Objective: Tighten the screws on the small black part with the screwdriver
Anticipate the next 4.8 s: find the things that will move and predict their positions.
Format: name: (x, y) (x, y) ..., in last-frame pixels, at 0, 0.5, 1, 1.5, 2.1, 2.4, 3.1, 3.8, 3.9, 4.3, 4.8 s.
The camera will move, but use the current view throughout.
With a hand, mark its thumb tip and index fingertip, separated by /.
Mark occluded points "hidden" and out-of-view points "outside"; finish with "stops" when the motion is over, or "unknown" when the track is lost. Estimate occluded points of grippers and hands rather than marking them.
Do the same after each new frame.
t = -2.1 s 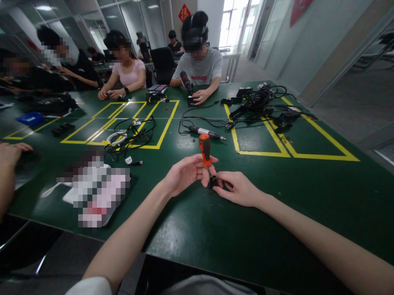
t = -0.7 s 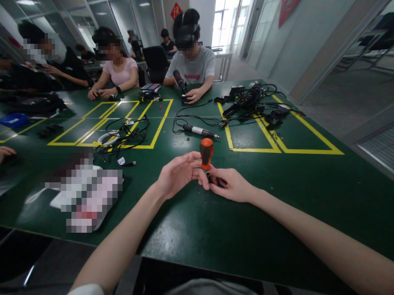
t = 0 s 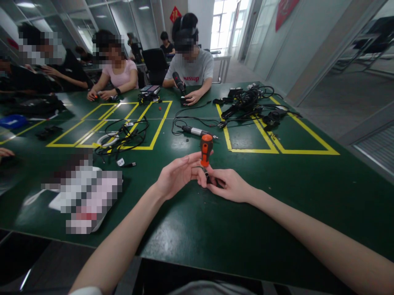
left hand: (190, 157)/(211, 160) (190, 156)/(211, 165) (191, 159)/(208, 167) (197, 161)/(211, 167) (191, 156)/(206, 162) (192, 156)/(209, 161) (196, 159)/(202, 161) (195, 161)/(208, 162) (196, 160)/(207, 165) stops

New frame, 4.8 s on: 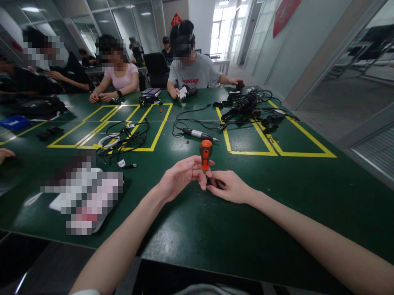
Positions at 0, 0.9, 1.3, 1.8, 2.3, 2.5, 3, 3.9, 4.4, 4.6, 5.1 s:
orange and black screwdriver: (206, 157) (204, 157) (203, 155) (198, 152) (198, 152) (198, 152) (202, 153) (201, 153) (199, 153) (203, 153) (203, 152)
left hand: (195, 161)/(210, 168) (198, 162)/(211, 166) (198, 159)/(212, 157) (199, 157)/(199, 157) (207, 164)/(203, 160) (202, 161)/(201, 158) (194, 155)/(200, 158) (201, 157)/(206, 161) (208, 165)/(207, 161) (203, 160)/(200, 159) (204, 163)/(203, 157)

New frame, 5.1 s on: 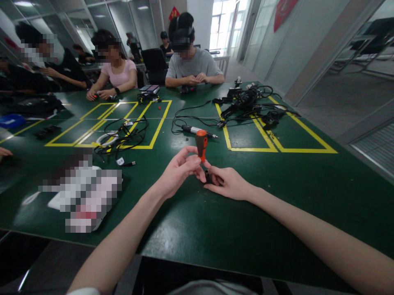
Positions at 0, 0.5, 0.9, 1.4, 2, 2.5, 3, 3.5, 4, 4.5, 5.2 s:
left hand: (203, 159)/(202, 154) (207, 162)/(206, 154) (205, 160)/(202, 157) (204, 161)/(202, 157) (205, 161)/(209, 158) (206, 161)/(210, 156) (206, 161)/(200, 155) (204, 159)/(202, 156) (204, 160)/(202, 155) (205, 160)/(204, 155) (202, 155)/(209, 157)

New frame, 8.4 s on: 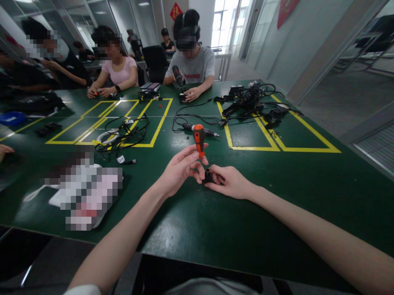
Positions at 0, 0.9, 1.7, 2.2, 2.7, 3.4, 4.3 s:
left hand: (204, 154)/(207, 150) (205, 156)/(208, 152) (199, 149)/(209, 156) (196, 148)/(210, 157) stops

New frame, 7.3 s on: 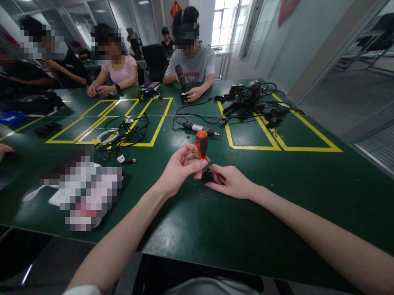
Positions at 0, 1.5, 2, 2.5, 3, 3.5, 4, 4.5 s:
orange and black screwdriver: (202, 148) hidden (195, 161) stops
small black plastic part: (210, 175) (211, 174) (212, 179) (212, 180) (211, 179) (210, 176) (216, 168) (228, 171)
left hand: (210, 163)/(202, 154) (204, 181)/(215, 166) (210, 186)/(212, 179) (212, 186)/(210, 178) (213, 186)/(208, 179) (208, 184)/(209, 178) (190, 156)/(195, 159) (193, 156)/(196, 160)
right hand: (206, 185)/(212, 181) (211, 181)/(219, 183) (216, 186)/(222, 189) (216, 184)/(221, 187) (216, 181)/(219, 187) (213, 182)/(211, 182) (215, 173)/(209, 169) (224, 164)/(223, 155)

